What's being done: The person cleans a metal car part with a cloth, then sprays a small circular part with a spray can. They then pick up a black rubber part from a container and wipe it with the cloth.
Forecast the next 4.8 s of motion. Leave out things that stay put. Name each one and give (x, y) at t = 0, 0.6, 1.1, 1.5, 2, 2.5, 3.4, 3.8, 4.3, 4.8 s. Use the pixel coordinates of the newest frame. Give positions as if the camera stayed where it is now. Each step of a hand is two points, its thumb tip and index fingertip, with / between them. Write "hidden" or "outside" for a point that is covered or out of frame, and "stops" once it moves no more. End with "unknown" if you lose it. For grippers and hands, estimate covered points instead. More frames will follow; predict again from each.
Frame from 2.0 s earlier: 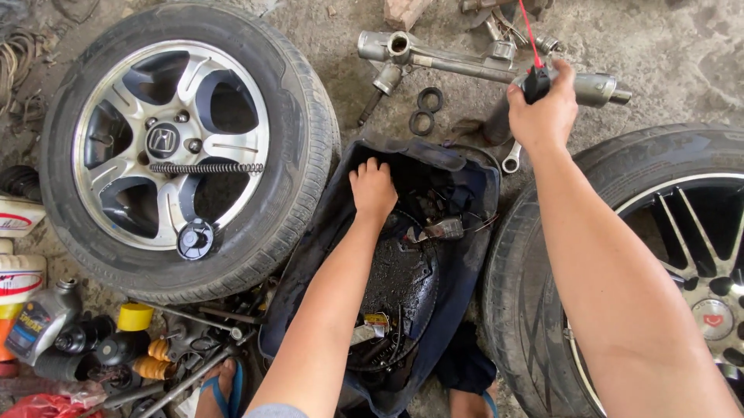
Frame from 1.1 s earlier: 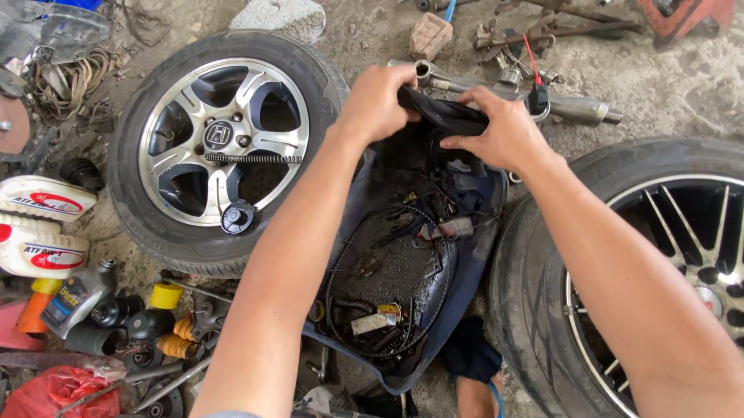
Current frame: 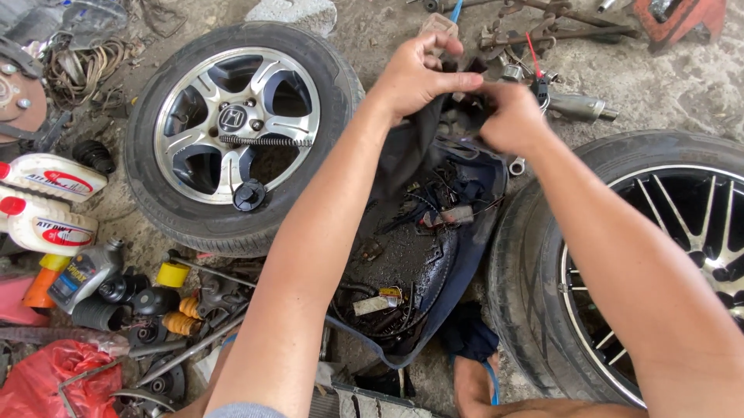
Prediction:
dark gray cloth: (424, 134) (461, 139) (525, 144) (607, 209) stops
left hand: (478, 83)/(459, 56) (421, 149)/(423, 132) (480, 82)/(473, 95) (434, 189)/(447, 183) (456, 227)/(443, 214) (414, 219)/(412, 222) (371, 282)/(378, 272) (374, 218)/(377, 209) (366, 276)/(368, 263) (343, 284)/(345, 281)
right hand: (468, 117)/(464, 95) (482, 131)/(482, 137) (591, 74)/(587, 95) (636, 166)/(663, 145) (564, 157)/(569, 144) (539, 162)/(545, 152) (506, 166)/(507, 160) (498, 170)/(498, 162) (416, 259)/(419, 263) (406, 315)/(405, 309)

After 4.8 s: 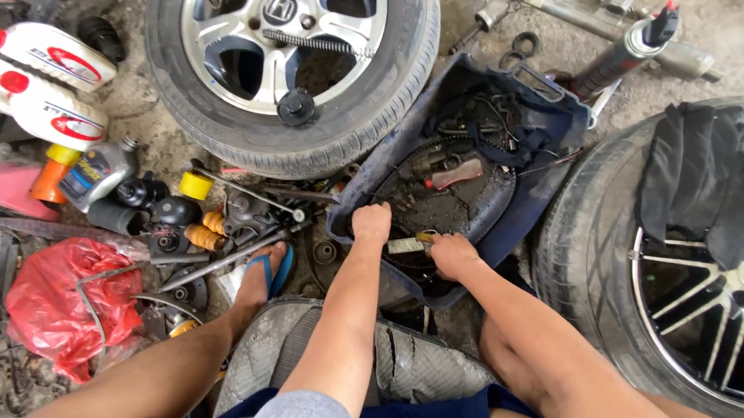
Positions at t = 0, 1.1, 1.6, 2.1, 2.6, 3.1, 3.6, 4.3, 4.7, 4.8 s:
thin black rubber belt loop: hidden (485, 189) (477, 192) (477, 192) (477, 192) (477, 192) (475, 180) (462, 185) stops
left hand: (380, 224)/(382, 221) (420, 207)/(404, 203) (402, 255)/(397, 250) (401, 265)/(399, 260) (415, 263)/(412, 260) (424, 261)/(417, 254) (431, 235)/(410, 227) (376, 224)/(370, 231) (386, 227)/(379, 234) (384, 229)/(379, 237)
right hand: (440, 263)/(439, 256) (434, 261)/(434, 262) (446, 244)/(447, 248) (445, 251)/(447, 255) (469, 232)/(470, 231) (448, 248)/(455, 243) (435, 239)/(435, 225) (432, 251)/(436, 251) (426, 249)/(434, 243) (431, 241)/(438, 236)

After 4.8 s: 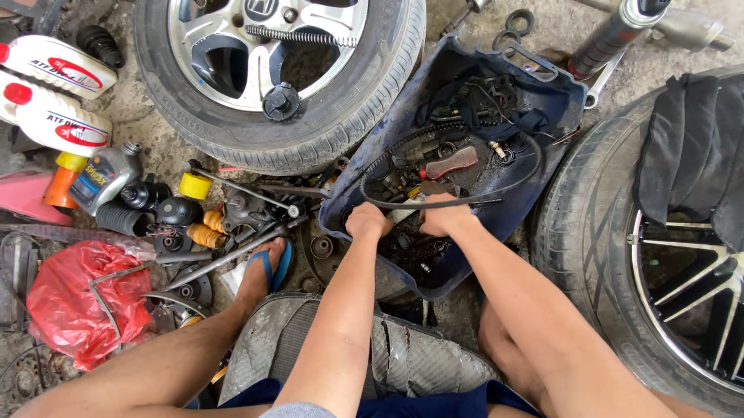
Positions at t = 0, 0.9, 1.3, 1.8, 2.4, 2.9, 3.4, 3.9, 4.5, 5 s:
thin black rubber belt loop: (451, 166) (455, 168) (460, 176) (459, 178) (450, 204) stops
short black rubber hose piece: hidden hidden hidden hidden (378, 179) (396, 133) (399, 134) (404, 147) hidden hidden
left hand: (380, 219)/(376, 227) (380, 213)/(370, 220) (377, 209)/(374, 204) (380, 191)/(377, 186) (366, 165)/(364, 177) (367, 121)/(369, 124) (380, 127)/(369, 130) (377, 138)/(366, 130) (371, 146)/(377, 143) (402, 128)/(397, 142)
right hand: (425, 228)/(433, 224) (419, 228)/(434, 223) (395, 225)/(403, 221) (368, 242)/(386, 240) (397, 193)/(401, 182) (413, 148)/(411, 133) (400, 140)/(401, 125) (414, 155)/(422, 141) (414, 167)/(422, 124) (511, 228)/(519, 230)

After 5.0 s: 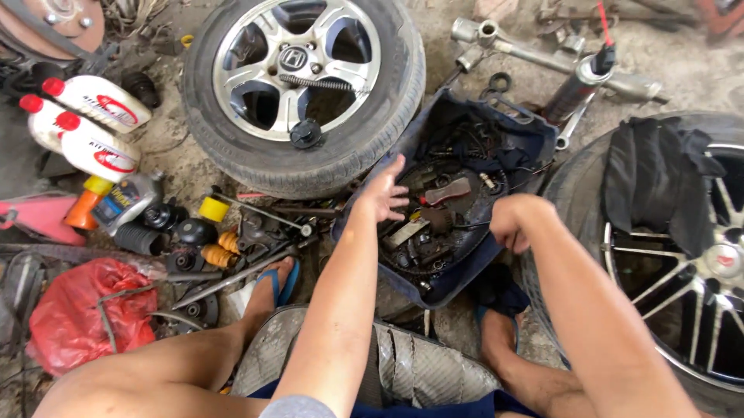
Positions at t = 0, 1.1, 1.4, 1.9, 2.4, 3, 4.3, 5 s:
navy blue cloth: (500, 290) (452, 27) outside outside outside outside outside outside
left hand: (402, 153)/(396, 170) outside outside outside outside outside outside outside
right hand: (499, 241)/(506, 244) (430, 43)/(440, 6) outside outside outside outside outside outside

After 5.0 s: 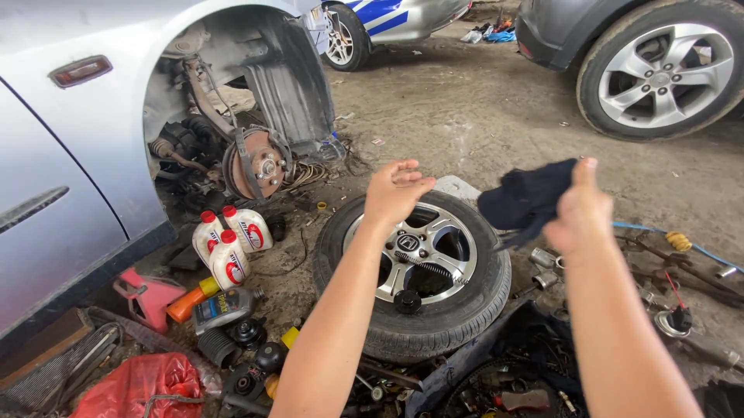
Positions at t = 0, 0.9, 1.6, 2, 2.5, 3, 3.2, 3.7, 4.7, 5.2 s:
navy blue cloth: (529, 200) (467, 209) (296, 320) (274, 342) (369, 281) (448, 284) (418, 283) (453, 271) (452, 276) (410, 263)
left hand: (434, 181)/(419, 165) (449, 161)/(453, 190) (305, 308)/(272, 316) (264, 331)/(256, 345) (369, 275)/(372, 278) (349, 283)/(340, 274) (402, 274)/(389, 264) (392, 275)/(391, 265) (429, 266)/(431, 254) (412, 243)/(418, 237)
right hand: (591, 152)/(570, 184) (486, 184)/(483, 177) (408, 313)/(415, 288) (396, 310)/(407, 283) (348, 294)/(381, 269) (459, 269)/(460, 265) (433, 271)/(423, 272) (493, 260)/(483, 251) (488, 255)/(494, 247) (471, 249)/(463, 255)

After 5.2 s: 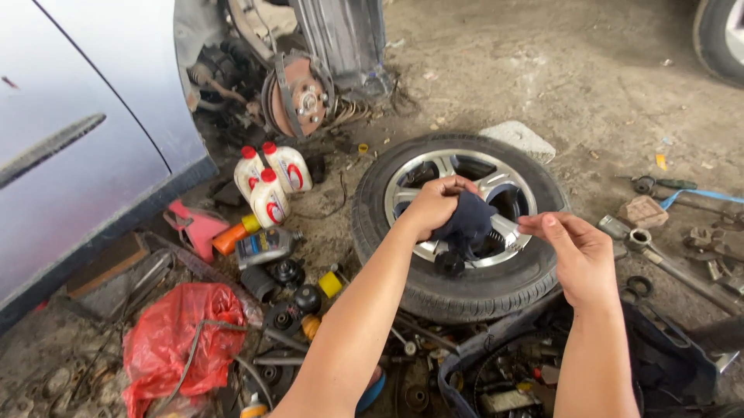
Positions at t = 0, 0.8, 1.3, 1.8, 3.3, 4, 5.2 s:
navy blue cloth: (465, 224) (509, 232) (516, 247) (495, 247) (429, 306) (422, 335) (538, 253)
glossy black cylindrical part: (288, 273) (288, 273) (288, 273) (288, 273) (288, 273) (288, 273) (394, 190)
left hand: (470, 202)/(478, 196) (508, 198)/(512, 186) (512, 227)/(510, 203) (475, 207)/(470, 199) (270, 329)/(273, 323) (280, 301)/(273, 286) (386, 162)/(379, 172)
right hand: (546, 217)/(533, 223) (529, 238)/(520, 222) (533, 234)/(533, 235) (516, 235)/(502, 227) (448, 300)/(437, 291) (437, 325)/(424, 323) (569, 274)/(568, 251)

